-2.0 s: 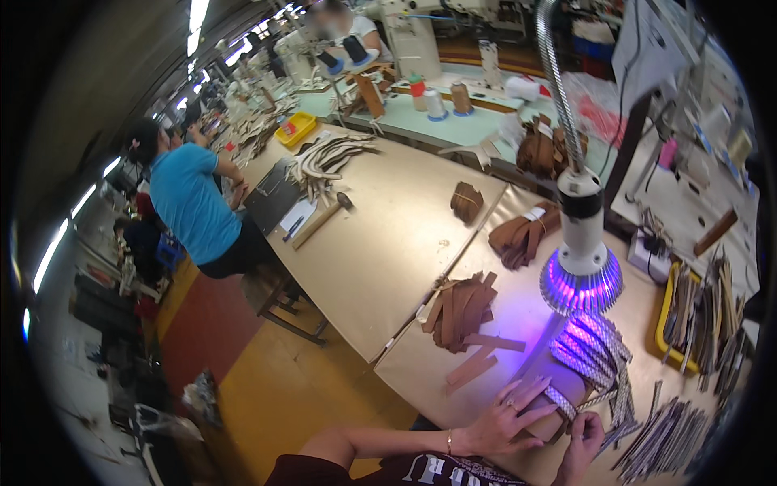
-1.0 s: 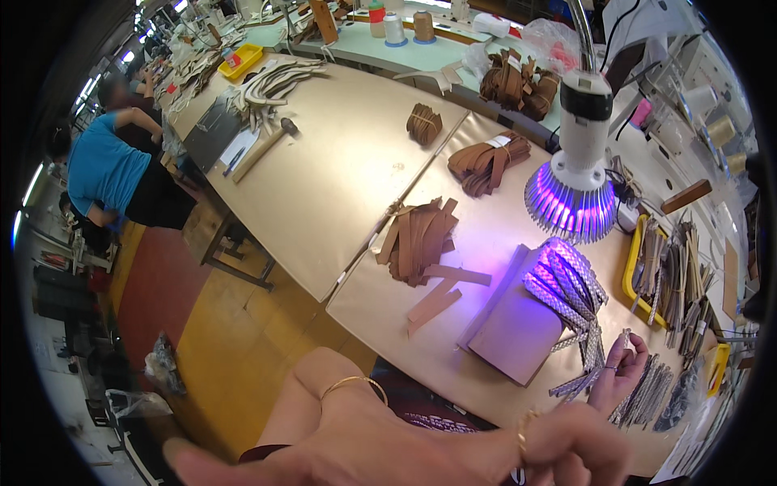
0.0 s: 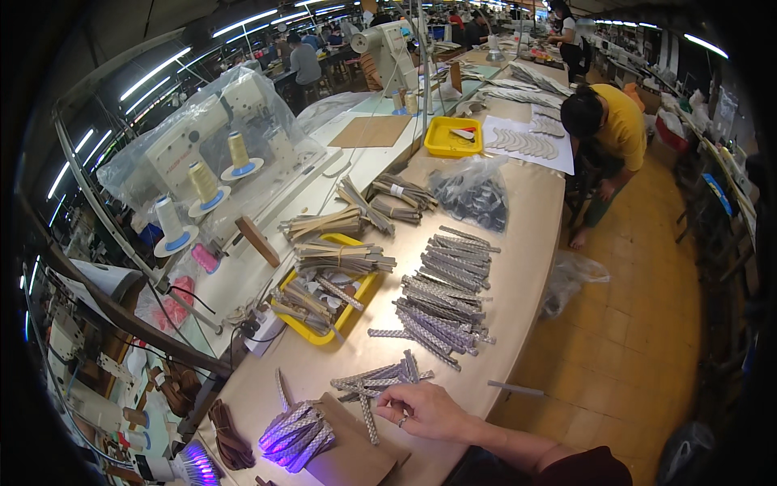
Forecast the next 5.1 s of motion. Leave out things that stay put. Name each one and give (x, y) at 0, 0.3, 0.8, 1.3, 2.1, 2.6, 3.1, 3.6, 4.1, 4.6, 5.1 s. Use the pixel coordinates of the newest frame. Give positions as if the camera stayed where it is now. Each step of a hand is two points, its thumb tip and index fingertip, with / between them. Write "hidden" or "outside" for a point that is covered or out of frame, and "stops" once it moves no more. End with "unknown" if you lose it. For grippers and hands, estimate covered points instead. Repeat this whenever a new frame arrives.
brown leather strip: hidden hidden (370, 475) (353, 474) (330, 469) (326, 483) outside (329, 474) (338, 467) stops
silver braided strip: hidden hidden hidden hidden hidden hidden hidden hidden (416, 386) (414, 393) (366, 437)
left hand: (324, 484)/(323, 479) outside/(341, 485) outside/(345, 483) outside/(312, 481) outside (379, 480)/(355, 465) outside/(341, 485) (332, 482)/(336, 480) outside/(301, 482) outside/(386, 477) (362, 469)/(357, 456)
right hand: (378, 412)/(384, 403) outside/(334, 474) (369, 453)/(368, 447) (369, 454)/(363, 449) (377, 448)/(365, 424) outside/(339, 452) (365, 483)/(369, 472) (359, 456)/(370, 449) (422, 395)/(436, 384) (415, 397)/(423, 393) (370, 460)/(354, 441)

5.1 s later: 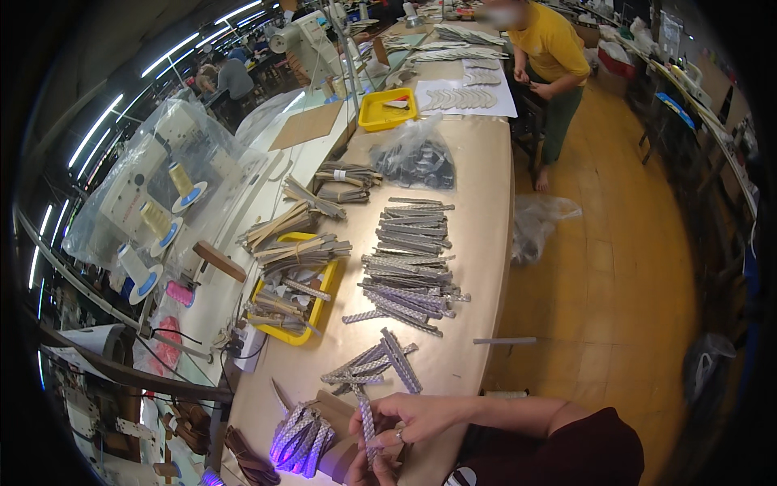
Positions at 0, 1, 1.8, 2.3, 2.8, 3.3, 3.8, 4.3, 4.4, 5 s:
silver braided strip: (367, 425) (418, 394) stops
silver braided strip: hidden (399, 323) (397, 327) (393, 328) (382, 315) (393, 328) (386, 332) (394, 334) (394, 334) (401, 342)
left hand: (376, 458)/(368, 446) (403, 452)/(392, 443) (414, 449)/(404, 437) (414, 446)/(404, 436) outside/(415, 470) outside outside outside outside outside
right hand: (373, 447)/(353, 432) (418, 335)/(421, 324) (402, 337)/(407, 321) (406, 331)/(410, 324) (398, 325)/(402, 318) (405, 329)/(412, 323) (401, 336)/(400, 321) (408, 337)/(410, 331) (409, 339)/(410, 331) (414, 347)/(411, 335)

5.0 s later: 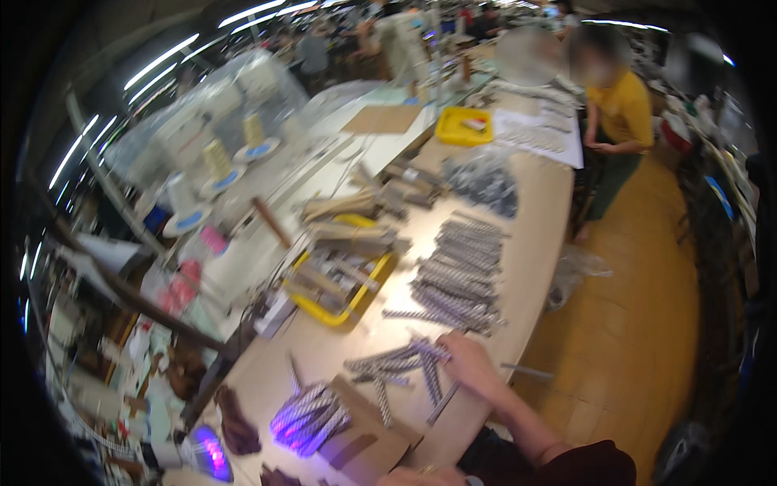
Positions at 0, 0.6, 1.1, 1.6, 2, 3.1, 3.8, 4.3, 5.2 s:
silver braided strip: (430, 349) (440, 339) (458, 336) (441, 350) (433, 351) (325, 427) (325, 461) (351, 445) (356, 452)
left hand: outside outside (475, 407)/(461, 380) (467, 390)/(456, 372) (436, 388)/(449, 365) (316, 461)/(309, 444) outside/(329, 472) (379, 470)/(359, 464) (388, 469)/(361, 461)
right hand: (440, 356)/(441, 344) (444, 348)/(453, 347) (458, 329)/(458, 349) (445, 356)/(452, 376) (444, 355)/(448, 378) (318, 413)/(316, 409) (311, 440)/(309, 437) (349, 444)/(338, 425) (351, 450)/(341, 429)

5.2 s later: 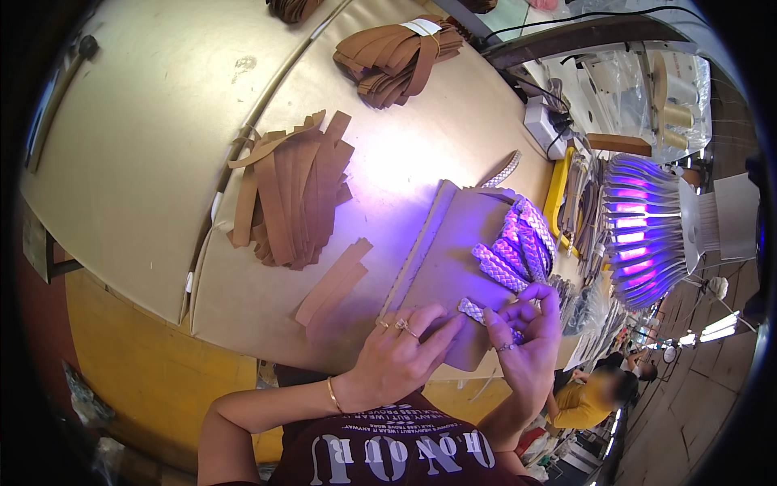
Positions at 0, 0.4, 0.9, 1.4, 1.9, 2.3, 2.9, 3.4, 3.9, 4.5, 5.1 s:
silver braided strip: (481, 315) (480, 315) (485, 319) (484, 317) (462, 310) (461, 308) (464, 311) (452, 307) (448, 306) (464, 307) (450, 306)
left hand: (439, 342)/(458, 318) (439, 343)/(457, 319) (438, 337)/(462, 304) (428, 331)/(450, 299) (410, 329)/(435, 297) (430, 355)/(452, 316) (445, 361)/(458, 320) (447, 361)/(450, 316) stops
right hand: (487, 312)/(516, 295) (485, 311)/(517, 295) (486, 317)/(505, 305) (497, 315)/(503, 320) (484, 308)/(476, 314) (476, 307)/(471, 314) (495, 321)/(481, 325) (480, 309)/(462, 318) (471, 305)/(457, 315) (498, 315)/(486, 325) (480, 305)/(459, 310)

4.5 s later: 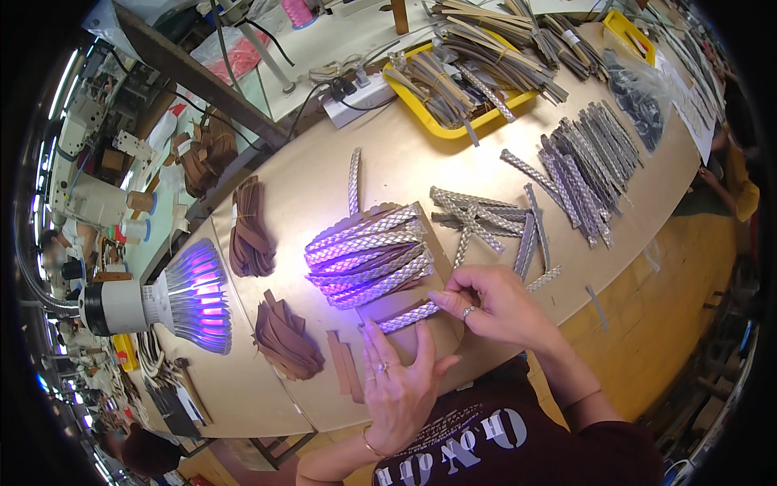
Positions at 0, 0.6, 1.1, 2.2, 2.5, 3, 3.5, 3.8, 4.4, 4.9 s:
silver braided strip: (543, 279) (543, 279) (543, 279) (543, 279) (506, 303) (532, 288) stops
silver braided strip: (409, 317) (408, 321) (408, 319) (382, 288) stops
brown leather strip: (338, 361) (338, 361) (338, 361) (338, 344) (338, 340) (364, 344) (401, 348) (415, 329) (401, 314) (399, 315)
left hand: (453, 355)/(420, 322) (455, 357)/(421, 326) (458, 358)/(422, 326) (340, 340)/(322, 322) (349, 343)/(337, 336) (332, 332)/(322, 324) (350, 338)/(351, 328) (374, 343)/(388, 348) (371, 324)/(380, 328) (357, 361)/(346, 357)
right hand: (436, 300)/(459, 304) (430, 299)/(441, 306) (430, 299)/(442, 302) (506, 271)/(514, 267) (463, 302)/(473, 291) (353, 390)/(341, 361) (414, 333)/(415, 322) (456, 300)/(453, 290) (441, 281)/(450, 265) (480, 258)/(482, 255)

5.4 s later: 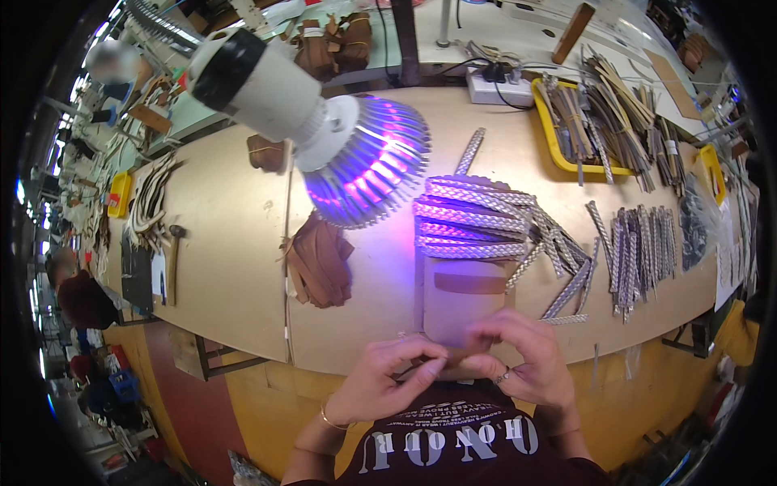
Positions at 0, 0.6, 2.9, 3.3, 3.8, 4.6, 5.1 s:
brown leather strip: (452, 357) (450, 318) (463, 317) stops
silver braided strip: (590, 273) (590, 273) (469, 278) (475, 247) (489, 272) (510, 285) (513, 278)
left hand: (432, 361)/(436, 352) (411, 311)/(406, 297) (441, 279)/(449, 270) (413, 246)/(418, 240) (476, 333)/(472, 316) (466, 316)/(454, 291) (467, 318)/(455, 292)
right hand: (469, 354)/(473, 326) (496, 309)/(500, 294) (498, 307)/(484, 266) (473, 275)/(488, 217) (455, 263)/(445, 278) (474, 281)/(492, 270) (475, 277)/(498, 270)

